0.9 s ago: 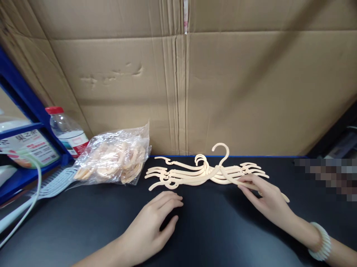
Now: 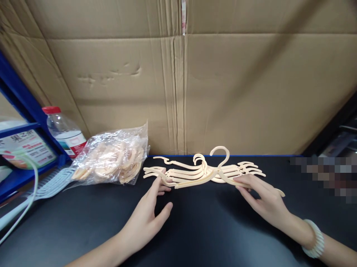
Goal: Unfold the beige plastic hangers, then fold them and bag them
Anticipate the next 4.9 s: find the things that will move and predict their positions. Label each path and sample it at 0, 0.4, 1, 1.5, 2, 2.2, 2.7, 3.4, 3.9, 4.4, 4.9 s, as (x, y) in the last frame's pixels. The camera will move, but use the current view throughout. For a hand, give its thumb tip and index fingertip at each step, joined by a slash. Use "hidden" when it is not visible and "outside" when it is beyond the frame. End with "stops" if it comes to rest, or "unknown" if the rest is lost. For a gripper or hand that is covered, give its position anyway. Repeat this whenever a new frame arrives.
beige plastic folding hanger: (216, 171) (212, 176) (210, 174) (208, 181) (207, 177) (206, 175) (206, 175) (206, 176) (203, 194) (206, 233) (201, 228)
left hand: (169, 200)/(168, 172) (169, 203)/(166, 171) (174, 204)/(180, 182) (173, 192)/(176, 201) (171, 190)/(175, 196) (171, 189)/(174, 195) (170, 187)/(174, 193) (171, 187)/(175, 194) (173, 190)/(172, 194) (183, 201)/(180, 208) (187, 204)/(184, 207)
right hand: (240, 186)/(233, 181) (238, 191)/(230, 186) (236, 192)/(230, 188) (242, 187)/(230, 182) (242, 180)/(239, 175) (242, 181)/(240, 177) (243, 183)/(238, 177) (245, 183)/(237, 173) (239, 188)/(230, 181) (230, 206)/(230, 191) (221, 237)/(207, 224)

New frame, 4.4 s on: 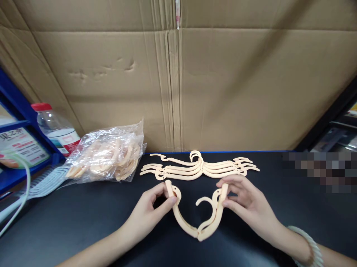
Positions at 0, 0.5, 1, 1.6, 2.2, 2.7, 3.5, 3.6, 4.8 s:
beige plastic folding hanger: (201, 226) (196, 221) (198, 208) (202, 205) (201, 204) (198, 212) (199, 214) (199, 214) (196, 214)
left hand: (178, 196)/(175, 203) (182, 198)/(179, 202) (184, 208)/(182, 197) (184, 224)/(195, 202) (186, 220)/(193, 194) (182, 226)/(199, 199) (182, 228)/(199, 204) (181, 229)/(200, 207) (176, 227)/(194, 203)
right hand: (224, 199)/(224, 185) (214, 228)/(201, 217) (215, 227)/(200, 198) (214, 231)/(202, 196) (218, 240)/(203, 200) (214, 237)/(197, 202) (213, 236)/(195, 208) (214, 236)/(194, 208) (216, 234)/(197, 208)

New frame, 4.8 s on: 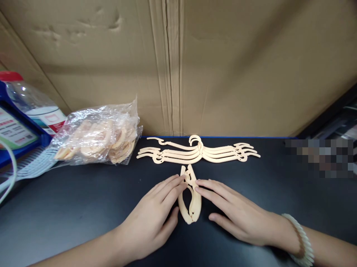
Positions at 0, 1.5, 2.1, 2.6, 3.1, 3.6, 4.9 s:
beige plastic folding hanger: (202, 156) (202, 156) (210, 136) (217, 134) (206, 146) (196, 152) (196, 153)
left hand: (173, 208)/(191, 186) (165, 187)/(178, 178) (161, 184)/(173, 174) (157, 174)/(160, 153) (159, 179)/(162, 151) (161, 175)/(170, 160) (164, 175)/(168, 168)
right hand: (213, 215)/(195, 191) (233, 160)/(232, 160) (242, 150)/(239, 149) (247, 150)/(242, 148) (243, 154)/(237, 152) (235, 163)/(229, 159) (239, 161)/(232, 151)

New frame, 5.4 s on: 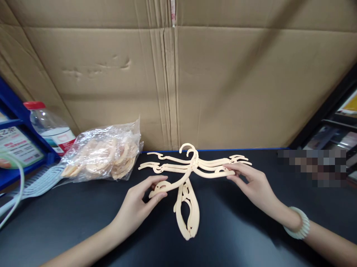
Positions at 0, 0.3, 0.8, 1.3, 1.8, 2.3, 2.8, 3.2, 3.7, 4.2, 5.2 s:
beige plastic folding hanger: (192, 208) (192, 208) (192, 208) (192, 208) (192, 208) (192, 208) (192, 208) (192, 208) (192, 208) (191, 208) (185, 199)
beige plastic folding hanger: (192, 168) (193, 186) (201, 224) (202, 221) (200, 213) (202, 203) (200, 205) (199, 199) (199, 206) (217, 201) (207, 197)
left hand: (164, 190)/(166, 180) (164, 184)/(160, 176) (180, 201)/(176, 202) (180, 204)/(178, 203) (179, 210)/(179, 190) (184, 241)/(188, 197) (185, 245)/(190, 201) (185, 235)/(188, 194) (180, 250)/(192, 207) (181, 257)/(202, 227) (178, 244)/(195, 211)
right hand: (229, 174)/(224, 167) (229, 176)/(224, 170) (220, 206)/(218, 202) (218, 212)/(212, 207) (215, 227)/(197, 202) (217, 235)/(200, 198) (221, 248)/(203, 198) (228, 258)/(205, 197) (224, 239)/(203, 214) (217, 197)/(216, 203) (214, 221)/(205, 207)

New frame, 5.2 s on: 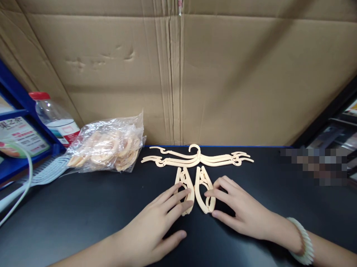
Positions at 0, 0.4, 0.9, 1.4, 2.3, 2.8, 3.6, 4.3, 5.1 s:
beige plastic folding hanger: (200, 161) (200, 161) (200, 161) (200, 161) (200, 161) (200, 161) (200, 158) (212, 140) (200, 154)
left hand: (180, 233)/(197, 203) (179, 232)/(198, 207) (178, 231)/(197, 206) (177, 228)/(196, 206) (170, 191)/(177, 186) (169, 192)/(177, 187) (168, 189)/(175, 187) (164, 182)/(167, 173) (164, 183)/(163, 160)
right hand: (215, 212)/(206, 200) (216, 213)/(207, 201) (217, 217)/(206, 204) (220, 215)/(206, 197) (237, 164)/(230, 159) (233, 165)/(227, 162) (234, 164)/(232, 164) (245, 154)/(240, 153) (239, 164)/(234, 161)

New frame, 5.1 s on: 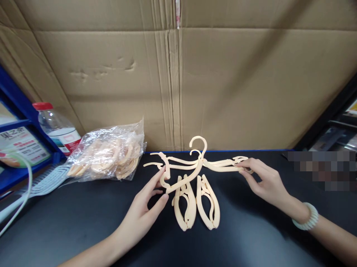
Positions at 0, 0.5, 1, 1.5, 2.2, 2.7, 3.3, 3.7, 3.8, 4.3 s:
beige plastic folding hanger: (201, 161) (195, 164) (195, 164) (196, 164) (198, 172) (213, 230) (207, 232) (205, 239) (205, 234) (212, 231)
left hand: (165, 192)/(164, 167) (166, 188)/(170, 177) (166, 188)/(170, 179) (167, 188)/(171, 179) (168, 188)/(171, 186) (180, 205)/(177, 218) (185, 216)/(189, 217) (192, 224)/(199, 211) (191, 221)/(197, 210) (187, 220)/(192, 209)
right hand: (242, 170)/(236, 167) (236, 176)/(228, 171) (243, 173)/(232, 170) (241, 176)/(228, 169) (237, 173)/(229, 165) (231, 194)/(233, 194) (225, 252)/(202, 220) outside/(203, 228) outside/(203, 228) (233, 247)/(208, 217)

